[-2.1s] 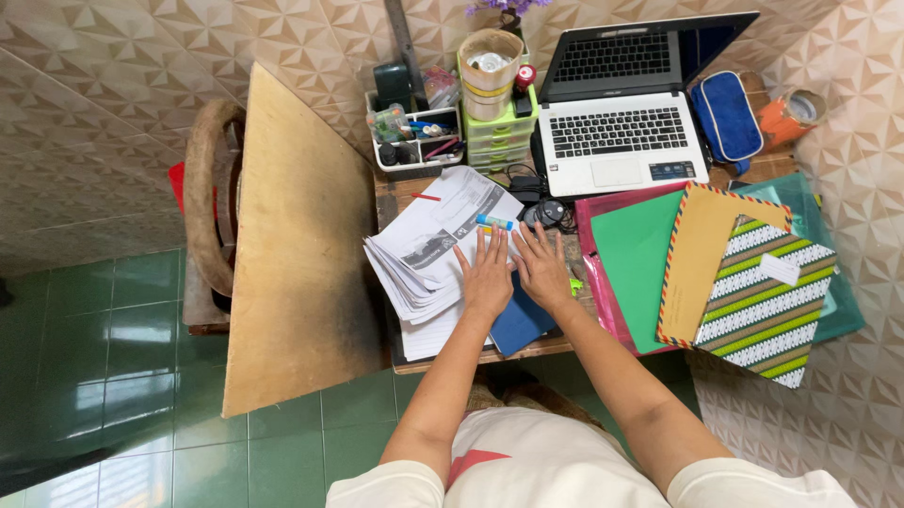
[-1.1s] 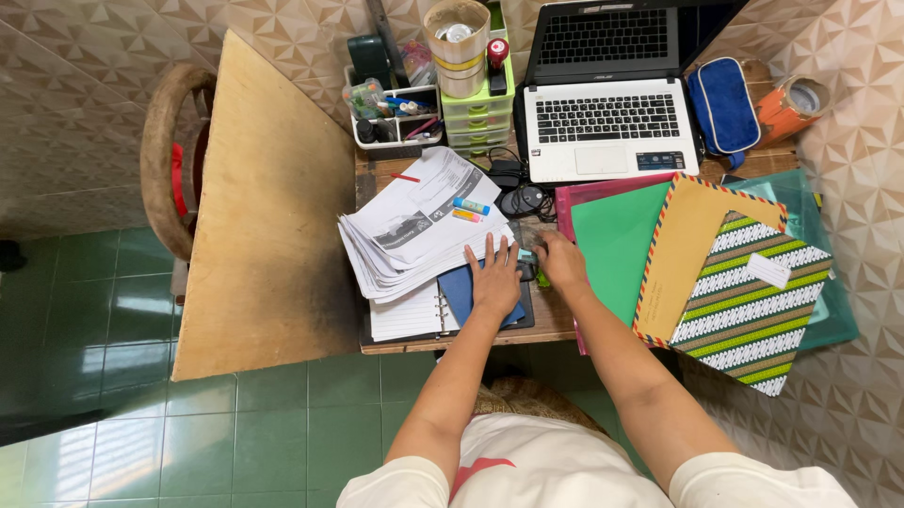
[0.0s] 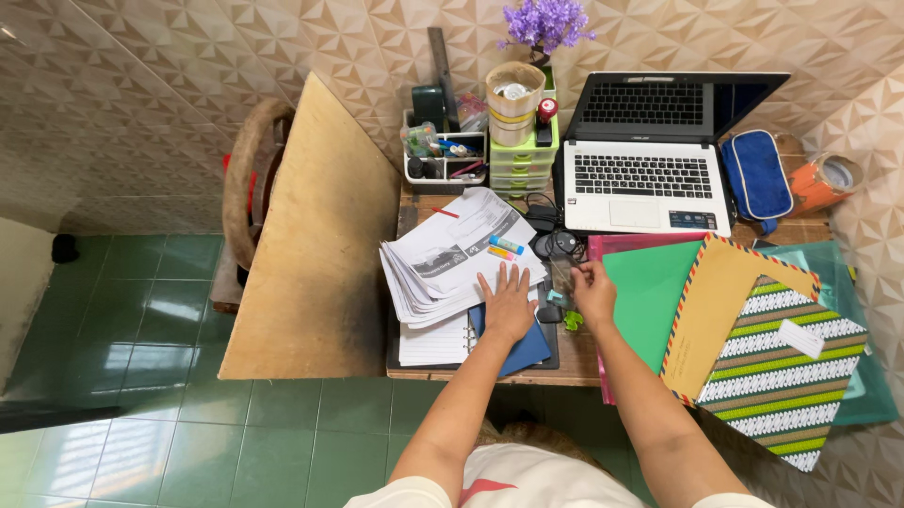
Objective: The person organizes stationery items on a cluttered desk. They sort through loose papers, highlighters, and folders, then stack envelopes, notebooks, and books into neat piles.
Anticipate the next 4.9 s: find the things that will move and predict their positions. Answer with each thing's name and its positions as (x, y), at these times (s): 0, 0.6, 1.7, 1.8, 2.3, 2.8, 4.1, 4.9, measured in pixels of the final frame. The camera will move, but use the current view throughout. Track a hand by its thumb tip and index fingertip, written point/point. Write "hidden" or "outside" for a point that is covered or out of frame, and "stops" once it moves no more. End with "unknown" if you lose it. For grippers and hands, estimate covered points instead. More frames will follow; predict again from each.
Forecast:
clear plastic protractor: (562, 274) (470, 199) (429, 157) (428, 158) hidden hidden hidden hidden
left hand: (535, 303)/(525, 269) (477, 252)/(456, 212) (426, 208)/(412, 173) (426, 208)/(411, 173) (448, 231)/(439, 194) (521, 287)/(513, 247) (515, 279)/(514, 261) (530, 300)/(523, 269)
right hand: (573, 272)/(580, 271) (483, 206)/(487, 195) (438, 163)/(434, 155) (438, 164)/(433, 155) (462, 202)/(453, 188) (555, 268)/(548, 255) (538, 288)/(533, 271) (542, 293)/(552, 286)

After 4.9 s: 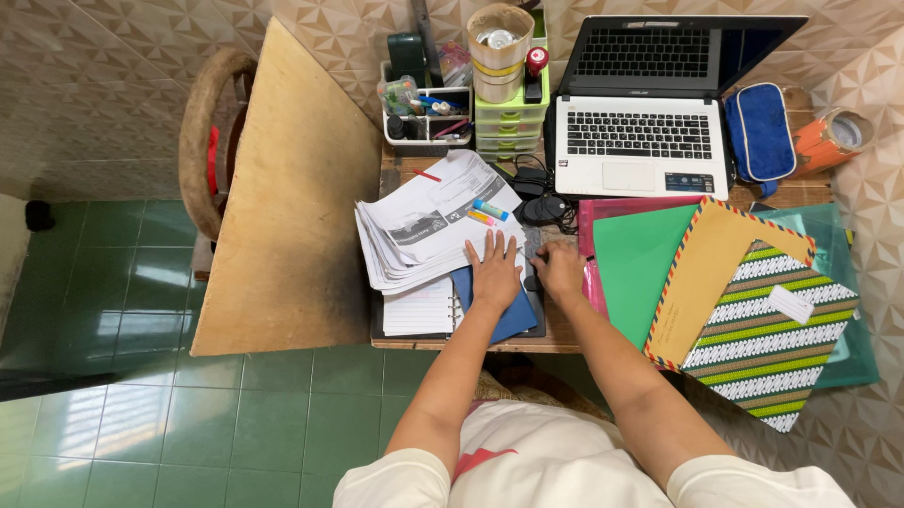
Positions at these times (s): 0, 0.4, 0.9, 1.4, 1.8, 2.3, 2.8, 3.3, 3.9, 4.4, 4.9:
small clear plastic ruler: (533, 244) (537, 250) (549, 221) (458, 170) (406, 133) (396, 114) hidden hidden hidden hidden hidden
left hand: (519, 269)/(512, 238) (524, 273)/(516, 240) (525, 268)/(517, 233) (469, 225)/(453, 187) (423, 193)/(405, 157) (410, 173)/(396, 140) (417, 179)/(406, 146) (444, 210)/(439, 181) (481, 199)/(472, 163) (485, 184)/(480, 152) (482, 177)/(477, 147)
right hand: (532, 261)/(542, 254) (547, 254)/(547, 249) (565, 219)/(571, 221) (474, 171)/(477, 165) (414, 131)/(416, 123) (401, 112)/(402, 108) (416, 130)/(414, 124) (480, 182)/(478, 175) (518, 180)/(520, 161) (516, 171)/(524, 148) (508, 163)/(509, 142)

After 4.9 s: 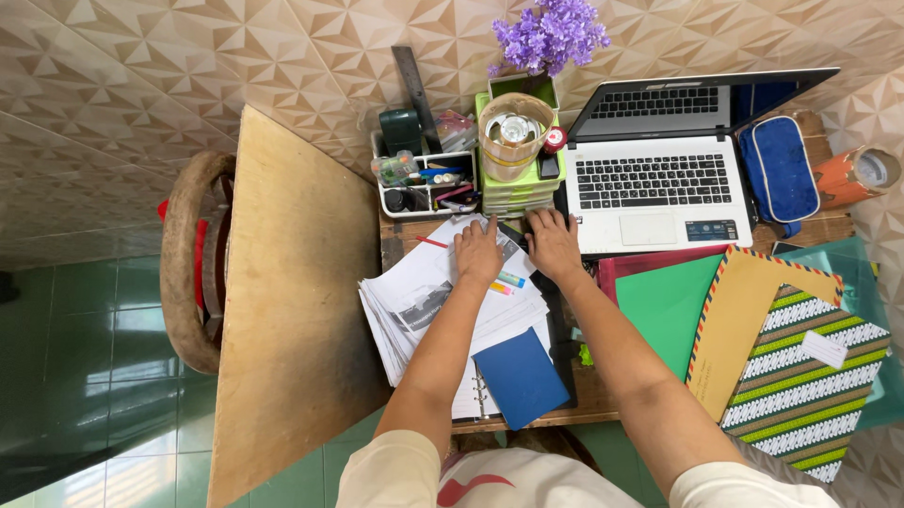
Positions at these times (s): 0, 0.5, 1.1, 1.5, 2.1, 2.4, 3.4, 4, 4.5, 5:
blue and white glue stick: (510, 279) (510, 279) (510, 279) (510, 279) (510, 279) (510, 279) (501, 278) (500, 277) (476, 228) (450, 206)
orange and pink sticky tabs: (500, 288) (500, 288) (497, 290) (503, 269) (516, 234) (523, 216) hidden hidden hidden hidden
left hand: (499, 248)/(492, 216) (490, 252)/(495, 228) (487, 291)/(487, 267) (488, 289)/(485, 263) (493, 275)/(487, 244) (498, 264)/(493, 236) (491, 295)/(483, 266) (479, 309)/(468, 275) (456, 279)/(441, 240) (437, 264)/(424, 223)
right hand: (529, 237)/(529, 214) (532, 241)/(532, 225) (502, 302)/(506, 294) (509, 281)/(516, 272) (521, 228)/(520, 218) (524, 240)/(522, 232) (503, 287)/(511, 273) (493, 286)/(503, 272) (475, 239)/(475, 221) (448, 213)/(442, 201)

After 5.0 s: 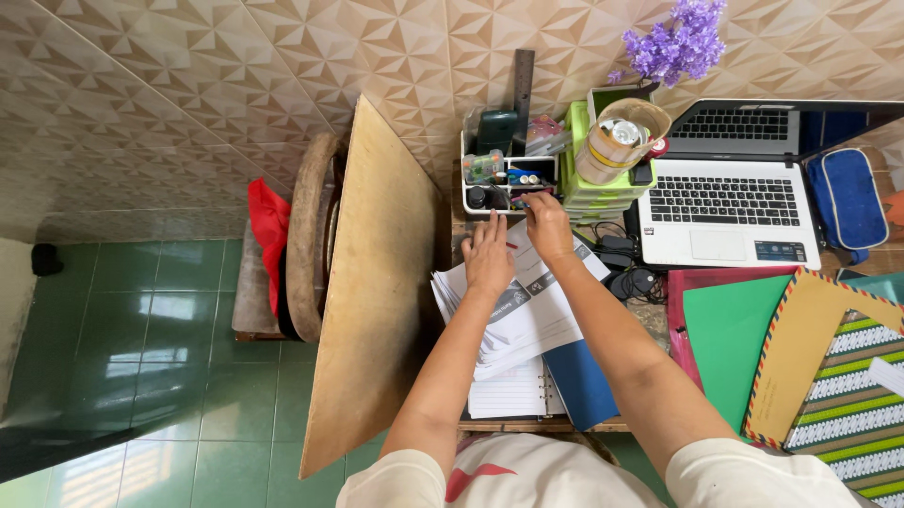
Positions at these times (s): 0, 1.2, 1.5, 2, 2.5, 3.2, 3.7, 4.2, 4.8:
short red pencil: (510, 244) (494, 244) (496, 245) (533, 204) (533, 194) stops
left hand: (508, 256)/(500, 216) (493, 276)/(477, 243) (492, 274)/(474, 242) (514, 269)/(497, 232) (523, 279)/(507, 239) (616, 343)/(609, 304) (643, 387)/(634, 348) (648, 397)/(637, 357) (642, 386)/(630, 349)
right hand: (527, 208)/(523, 196) (505, 260)/(504, 250) (501, 251)/(506, 249) (538, 209)/(540, 206) (541, 231)/(545, 217) (687, 334)/(681, 325) (677, 376)/(676, 356) (664, 367)/(672, 346) (655, 353)/(665, 342)

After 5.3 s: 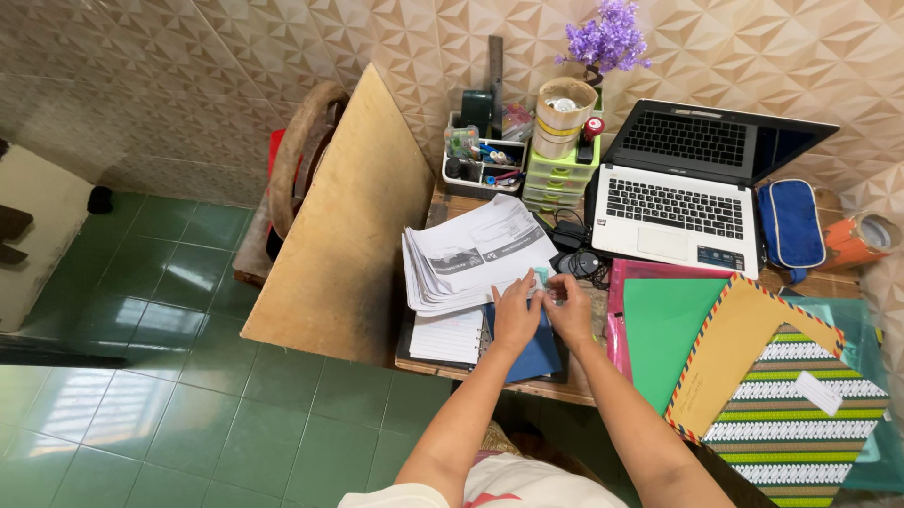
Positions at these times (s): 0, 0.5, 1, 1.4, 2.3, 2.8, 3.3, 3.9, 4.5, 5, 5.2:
small teal eraser: (542, 278) (502, 222) (477, 166) stops
lime green clip: (586, 336) (586, 336) (586, 336) (586, 336) (586, 336) (582, 337) (578, 339) (592, 317) (521, 232) (497, 174) (500, 174)
left hand: (540, 293)/(532, 271) (494, 242)/(492, 217) (465, 214)/(458, 183) (461, 212)/(456, 184) (501, 254)/(498, 222) (545, 323)/(547, 291) (550, 350)/(547, 316) (552, 340)/(549, 305) (515, 270)/(507, 235) (485, 219)/(478, 185) (481, 218)/(475, 183)
right hand: (540, 291)/(551, 279) (498, 227)/(502, 211) (472, 169)/(477, 161) (468, 165)/(470, 157) (508, 246)/(506, 221) (576, 311)/(576, 290) (574, 350)/(575, 321) (593, 323)/(600, 311) (527, 234)/(530, 230) (503, 174)/(507, 172) (505, 171)/(508, 169)

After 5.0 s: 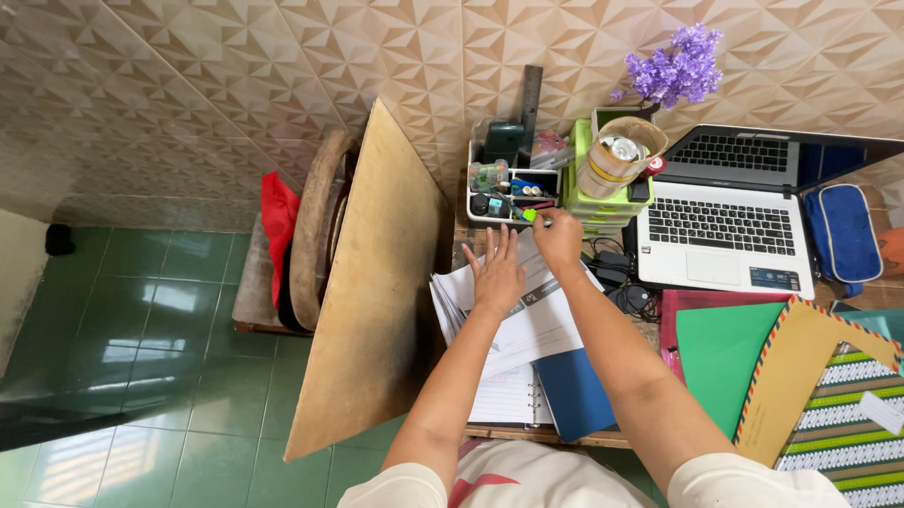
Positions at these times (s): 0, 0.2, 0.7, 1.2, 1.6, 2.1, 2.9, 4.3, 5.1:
left hand: (524, 271)/(511, 232) (518, 268)/(507, 229) (517, 273)/(509, 233) (526, 286)/(519, 247) (540, 305)/(533, 267) (563, 344)/(556, 307) (629, 426)/(622, 383) (845, 462)/(835, 419) (828, 443)/(805, 407)
right hand: (538, 215)/(541, 212) (537, 209)/(539, 206) (543, 209)/(541, 202) (547, 253)/(542, 237) (557, 296)/(548, 267) (593, 335)/(588, 309) (665, 422)/(666, 397) (889, 460)/outside (894, 458)/outside

